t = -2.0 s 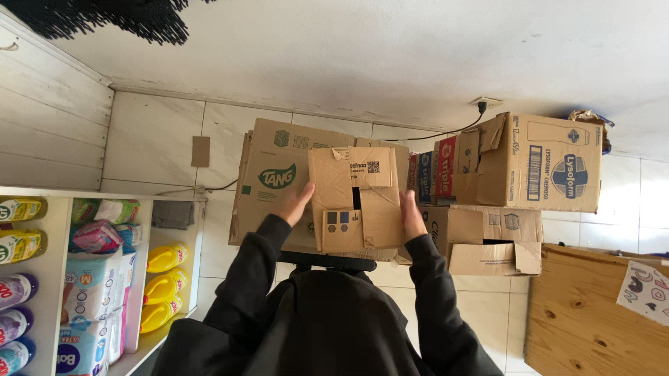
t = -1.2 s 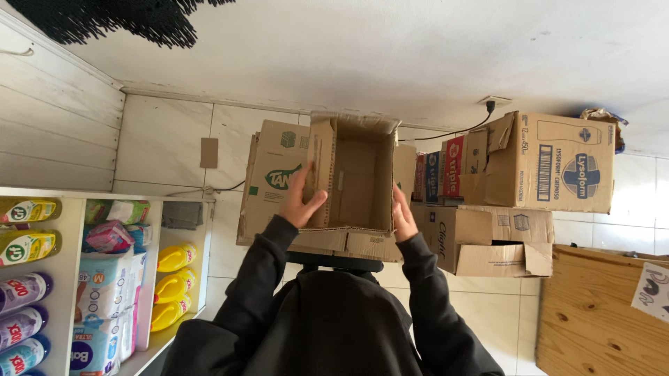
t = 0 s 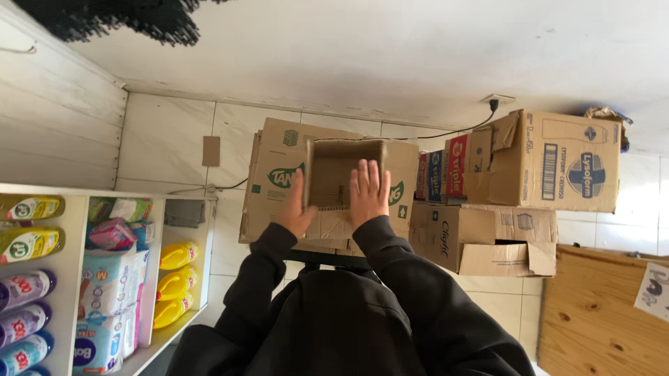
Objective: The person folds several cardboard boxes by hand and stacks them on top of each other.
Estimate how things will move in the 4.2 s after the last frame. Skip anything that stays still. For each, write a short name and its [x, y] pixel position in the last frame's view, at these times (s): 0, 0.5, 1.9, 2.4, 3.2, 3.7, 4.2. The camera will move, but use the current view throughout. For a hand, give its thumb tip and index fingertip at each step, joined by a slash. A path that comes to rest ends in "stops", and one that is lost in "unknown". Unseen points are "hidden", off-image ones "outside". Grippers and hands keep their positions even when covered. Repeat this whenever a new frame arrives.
left hand: [308, 211]/[297, 172] [328, 223]/[309, 179] [350, 168]/[354, 153] [359, 187]/[352, 177] [324, 221]/[322, 197] [317, 209]/[331, 189] [336, 227]/[317, 184]
right hand: [358, 199]/[356, 173] [339, 192]/[357, 139] [373, 195]/[364, 165] [340, 214]/[347, 189] [335, 234]/[338, 223] [332, 239]/[333, 228] [352, 211]/[366, 203]

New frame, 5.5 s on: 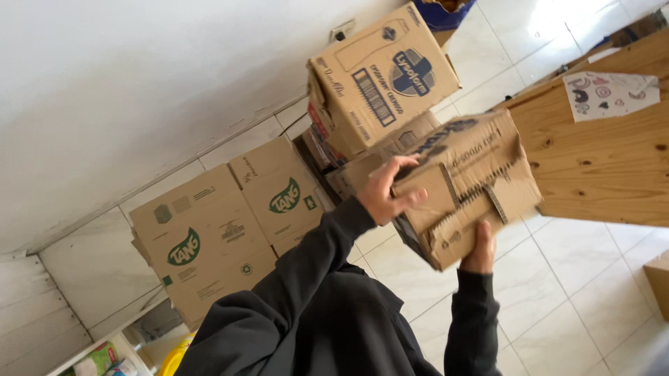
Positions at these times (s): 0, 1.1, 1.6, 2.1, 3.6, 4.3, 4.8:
small cardboard box with blue Triple label: [466, 190] [423, 164] stops
cardboard box with green Tang logo: [228, 225] [228, 225] [228, 225] [228, 225] [264, 213] [236, 200] [235, 197]
left hand: [425, 198]/[415, 163] [368, 137]/[363, 124] [335, 167]/[333, 163] [261, 242]/[260, 253] [255, 295]/[246, 263] [188, 275]/[180, 270] [63, 298]/[74, 289]
right hand: [488, 216]/[476, 211] [458, 189]/[465, 202] [433, 167]/[443, 175] [278, 229]/[277, 227] [308, 268]/[311, 227] [292, 230]/[327, 178] [282, 221]/[280, 214]

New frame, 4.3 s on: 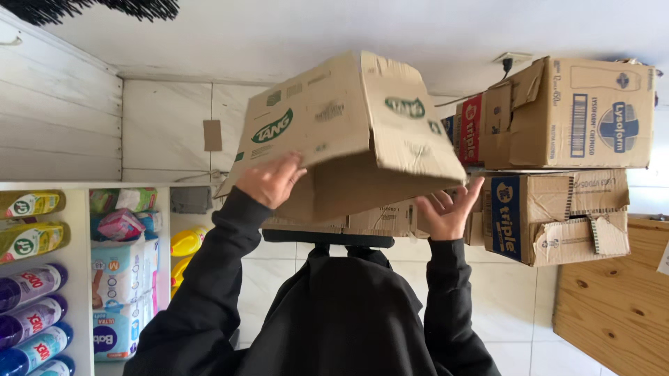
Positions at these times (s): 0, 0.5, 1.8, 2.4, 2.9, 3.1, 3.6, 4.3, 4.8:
cardboard box with green Tang logo: [340, 141] [348, 141] [371, 154] [369, 156] [371, 159] [365, 162] [354, 164] [351, 163] [360, 168]
left hand: [305, 175]/[302, 166] [259, 122]/[258, 120] [316, 154]/[309, 104] [337, 187]/[331, 136] [327, 180]/[326, 130] [344, 178]/[336, 130] [365, 141]/[358, 93] [352, 96]/[353, 90] [368, 138]/[368, 123]
right hand: [411, 196]/[480, 172] [416, 183]/[416, 175] [359, 219]/[365, 161] [349, 140]/[365, 105] [359, 136]/[369, 116] [365, 160]/[360, 144] [381, 147]/[392, 118] [389, 175]/[373, 143] [353, 185]/[361, 152]

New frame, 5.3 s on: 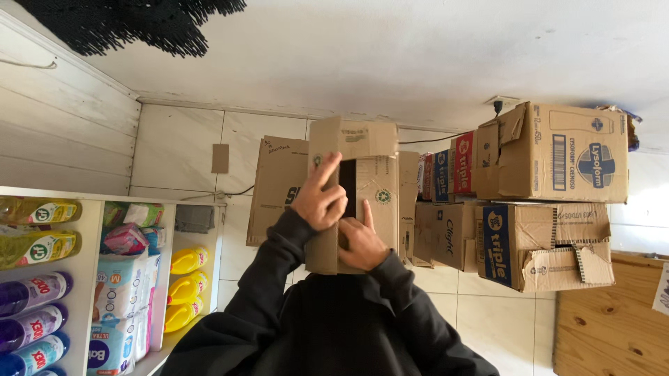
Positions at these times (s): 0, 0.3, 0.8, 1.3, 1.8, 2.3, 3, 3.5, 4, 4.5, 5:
cardboard box with green Tang logo: [352, 195] [347, 194] [358, 197] [358, 200] [362, 199] [363, 198] [362, 195] [361, 197] [362, 192] [381, 211] [369, 136]
left hand: [346, 198]/[340, 197] [333, 192]/[328, 195] [361, 188]/[350, 193] [355, 207]/[363, 183] [350, 205]/[319, 173] [333, 216]/[323, 200] [356, 231]/[316, 197] [355, 230]/[318, 204] [318, 190]/[312, 195] [317, 212]/[317, 230] [255, 164]/[300, 156]
right hand: [342, 242]/[338, 226] [336, 267]/[351, 261] [347, 274]/[355, 265] [332, 254]/[351, 233] [342, 248]/[379, 209] [369, 235]/[414, 200] [351, 208]/[405, 192] [360, 213]/[401, 195] [392, 198]/[400, 202] [427, 229]/[424, 239] [434, 233]/[418, 210]

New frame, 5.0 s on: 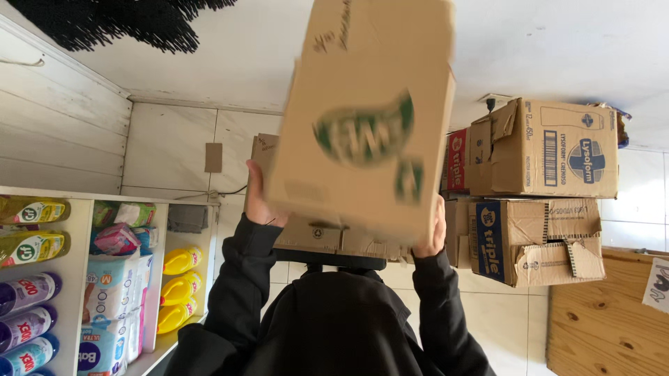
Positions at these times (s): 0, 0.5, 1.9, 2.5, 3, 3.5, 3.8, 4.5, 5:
cardboard box with green Tang logo: [364, 131] [353, 196] [348, 202] [350, 202] [352, 201] [349, 204] [341, 206] [338, 206] [335, 204]
left hand: [249, 158]/[295, 151] [307, 180]/[304, 162] [363, 154]/[334, 111] [341, 158]/[333, 136] [357, 156]/[352, 143] [344, 158]/[347, 146] [340, 169]/[352, 155] [340, 195]/[359, 160] [336, 190]/[360, 158]
right hand: [429, 227]/[413, 204] [426, 206]/[401, 179] [362, 298]/[352, 249] [357, 263]/[356, 255] [341, 187]/[368, 162] [385, 161]/[392, 143] [382, 159]/[388, 143] [337, 275]/[380, 203] [339, 264]/[363, 206]

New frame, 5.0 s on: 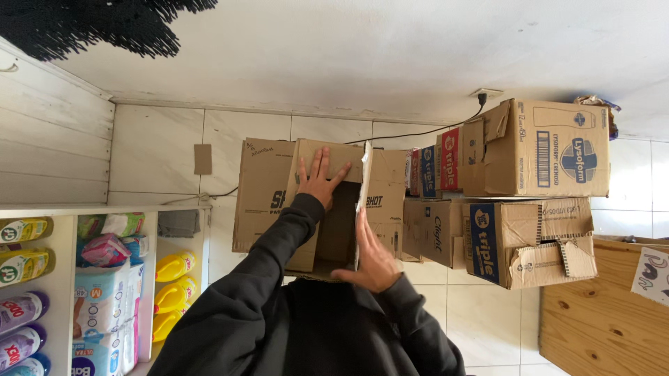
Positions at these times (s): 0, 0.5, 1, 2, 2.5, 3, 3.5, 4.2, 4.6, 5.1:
cardboard box with green Tang logo: [327, 209] [329, 216] [315, 227] [317, 201] [323, 201] [325, 199] [329, 204] [345, 181] [347, 212] [340, 213]
left hand: [328, 193]/[351, 160] [330, 189]/[351, 159] [319, 234]/[295, 185] [311, 220]/[289, 173] [299, 217]/[294, 173] [293, 218]/[296, 172] [327, 219]/[304, 175] [322, 227]/[333, 208] [347, 246]/[350, 232] [296, 216]/[269, 215]
right hand: [332, 271]/[356, 212] [337, 293]/[345, 231] [315, 325]/[327, 247] [320, 256]/[331, 250] [326, 249]/[338, 236] [331, 244]/[341, 231] [330, 247]/[349, 200] [404, 203]/[369, 200] [380, 228]/[387, 235] [405, 191]/[409, 187]

